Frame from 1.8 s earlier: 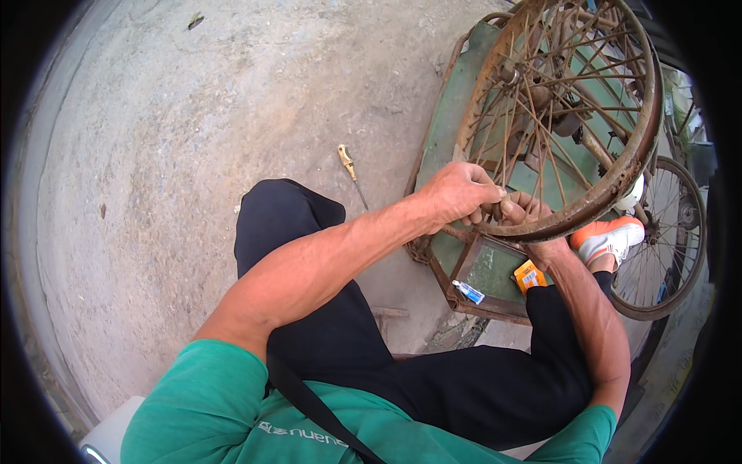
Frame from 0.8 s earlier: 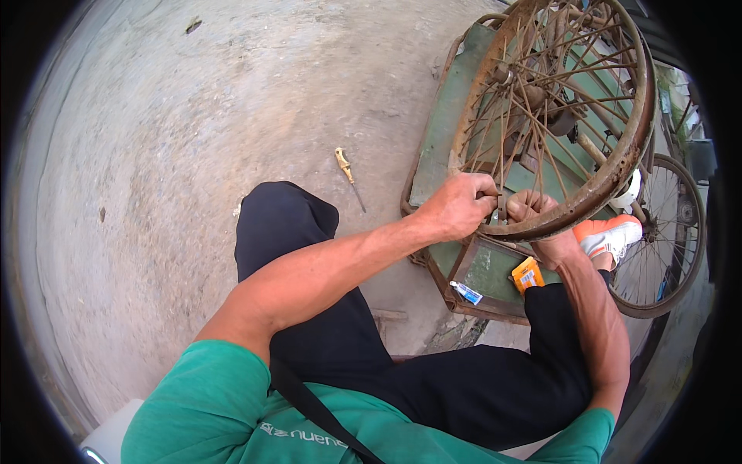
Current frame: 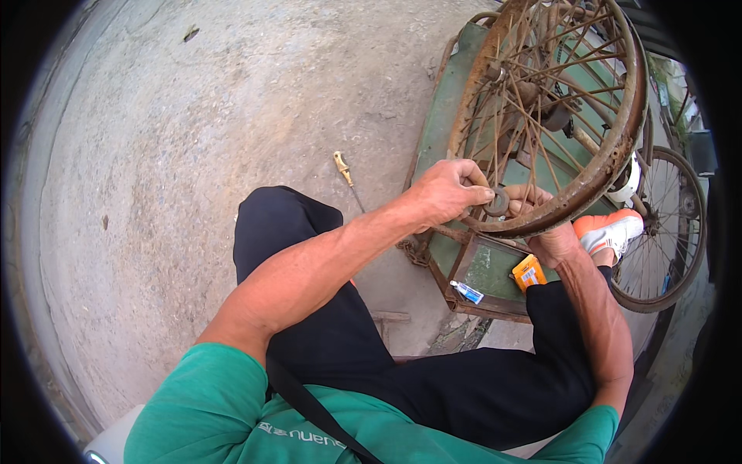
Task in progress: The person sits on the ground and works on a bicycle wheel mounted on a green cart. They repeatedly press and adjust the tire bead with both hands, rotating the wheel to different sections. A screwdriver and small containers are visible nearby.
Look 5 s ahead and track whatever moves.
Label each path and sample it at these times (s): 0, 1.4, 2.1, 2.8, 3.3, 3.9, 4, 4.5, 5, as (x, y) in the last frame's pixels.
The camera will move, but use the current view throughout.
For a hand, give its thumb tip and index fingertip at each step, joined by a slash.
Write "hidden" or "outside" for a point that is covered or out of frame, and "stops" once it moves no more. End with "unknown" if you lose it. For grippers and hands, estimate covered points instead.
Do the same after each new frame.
round metal spoke wrench: (496, 203) (493, 201) (491, 206) (495, 204) (480, 187) (487, 204) stops
rusty spoked wheel without tire: (548, 111) (542, 93) (548, 95) (552, 108) (538, 106) (540, 110) stops
left hand: (491, 193)/(485, 195) (491, 196)/(486, 201) (497, 189)/(493, 208) (492, 203)/(485, 198) (470, 186)/(476, 176) (483, 202)/(478, 194) (483, 202)/(476, 196) (484, 204)/(475, 197) (488, 207)/(485, 191)
right hand: (513, 201)/(504, 195) (499, 196)/(497, 203) (508, 206)/(512, 207) (507, 214)/(506, 214) (510, 208)/(506, 210) (504, 198)/(505, 210) (506, 197)/(506, 210) (502, 200)/(499, 211) (502, 206)/(499, 205)

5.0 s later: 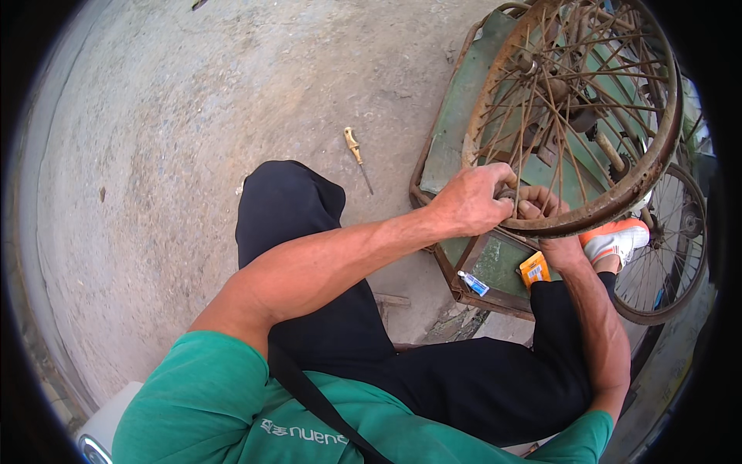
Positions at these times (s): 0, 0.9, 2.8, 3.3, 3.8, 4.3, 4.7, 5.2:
left hand: (509, 201)/(506, 184) (507, 208)/(508, 178) (492, 213)/(497, 196) (495, 213)/(498, 201) (494, 212)/(497, 199) (497, 209)/(500, 198) (497, 212)/(499, 198) (499, 204)/(500, 197)
right hand: (521, 201)/(517, 200) (516, 209)/(519, 202) (516, 206)/(513, 197) (529, 201)/(517, 196) (526, 206)/(511, 196) (534, 201)/(511, 187) (531, 199)/(507, 188) (526, 198)/(519, 200)

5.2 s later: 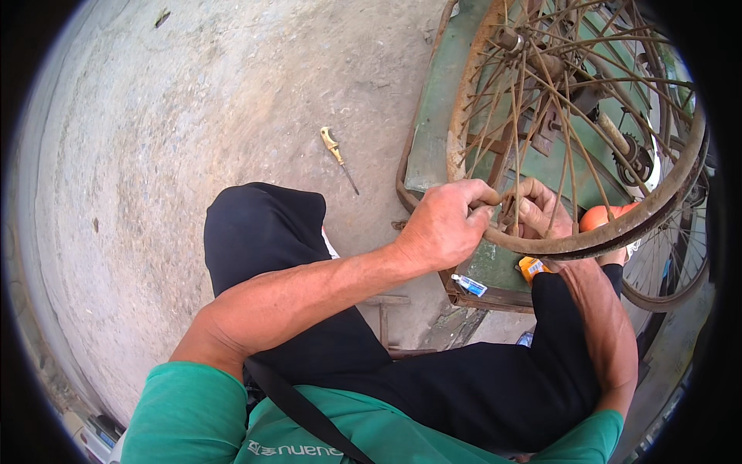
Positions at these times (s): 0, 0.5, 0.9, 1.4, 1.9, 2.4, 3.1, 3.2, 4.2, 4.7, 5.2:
round metal spoke wrench: (492, 210) (506, 210) (495, 204) (506, 207) (503, 209) (497, 205) (503, 207) (500, 207) (507, 207) (509, 204) (502, 204)
left hand: (488, 209)/(490, 199) (491, 207)/(489, 200) (494, 208)/(493, 195) (489, 213)/(493, 190) (488, 222)/(491, 203) (489, 208)/(489, 193) (494, 204)/(478, 201) (492, 203)/(476, 199) (509, 201)/(492, 204) (504, 199)/(493, 203) (496, 203)/(490, 202)
right hand: (520, 199)/(512, 200) (518, 194)/(516, 200) (503, 187)/(511, 193) (519, 210)/(503, 192) (507, 211)/(502, 197) (502, 203)/(508, 198) (516, 214)/(512, 192) (512, 213)/(508, 191) (511, 204)/(512, 189) (518, 205)/(511, 177) (505, 209)/(503, 194)

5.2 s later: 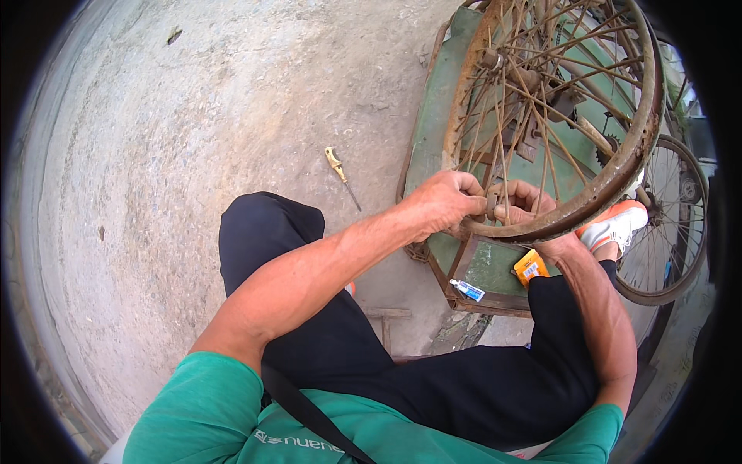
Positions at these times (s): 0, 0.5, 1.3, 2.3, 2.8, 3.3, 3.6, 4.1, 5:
rusty spoked wheel without tire: (553, 108) (556, 113) (557, 94) (544, 85) (542, 87) (552, 90) (552, 90) (553, 92) (552, 103)
right hand: (494, 209)/(492, 197) (492, 208)/(493, 203) (509, 213)/(512, 204) (500, 199)/(500, 200) (484, 197)/(485, 193) (506, 193)/(488, 186) (517, 205)/(496, 195) (492, 207)/(491, 203) (512, 191)/(499, 194)

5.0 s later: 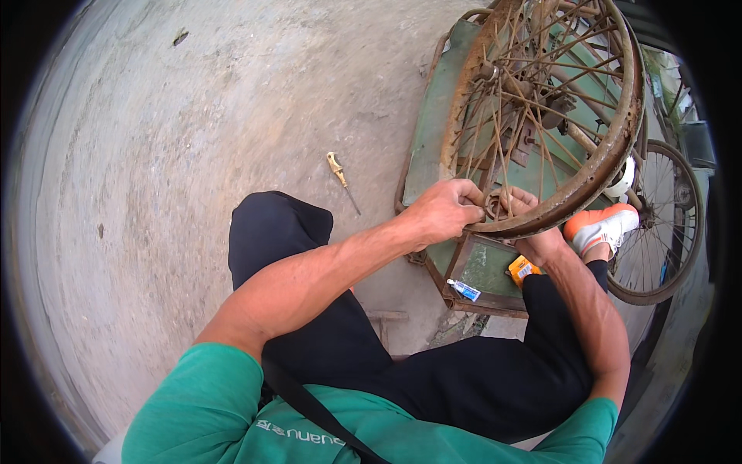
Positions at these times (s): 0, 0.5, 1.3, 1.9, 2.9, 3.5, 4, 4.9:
left hand: (479, 214)/(479, 207) (479, 213)/(479, 208) (478, 198)/(474, 199) (480, 201)/(477, 185) (484, 204)/(477, 186) (479, 206)/(482, 189) (478, 204)/(487, 188) (485, 195)/(480, 184)
right hand: (505, 193)/(493, 196) (507, 193)/(498, 194) (494, 197)/(490, 195) (493, 201)/(489, 194) (490, 205)/(488, 202) (492, 207)/(488, 204) (504, 201)/(500, 213) (499, 205)/(489, 211)

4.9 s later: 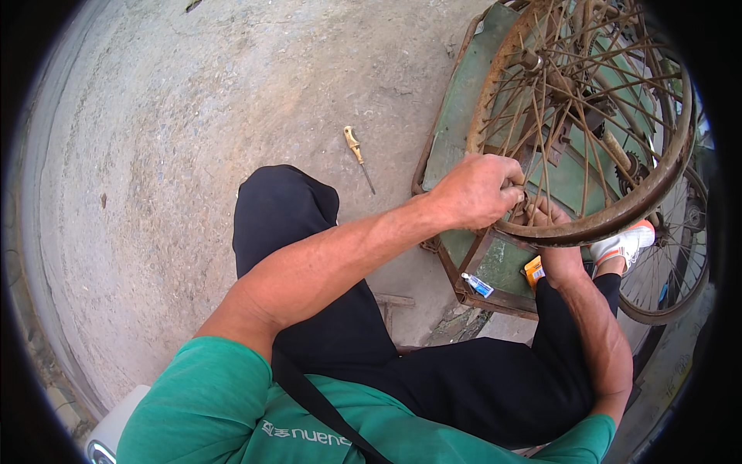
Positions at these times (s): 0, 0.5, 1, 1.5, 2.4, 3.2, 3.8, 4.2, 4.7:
left hand: (520, 194)/(514, 180) (518, 197)/(515, 180) (524, 198)/(520, 186) (515, 195)/(517, 184) (535, 195)/(526, 200) (517, 201)/(516, 185) (512, 198)/(511, 186) (524, 210)/(511, 187) (517, 201)/(519, 192)
right hand: (530, 205)/(518, 210) (531, 206)/(519, 210) (535, 207)/(523, 212) (538, 207)/(527, 214) (531, 209)/(534, 202) (533, 214)/(535, 205) (531, 213)/(531, 205) (529, 213)/(527, 209) (533, 214)/(529, 203)

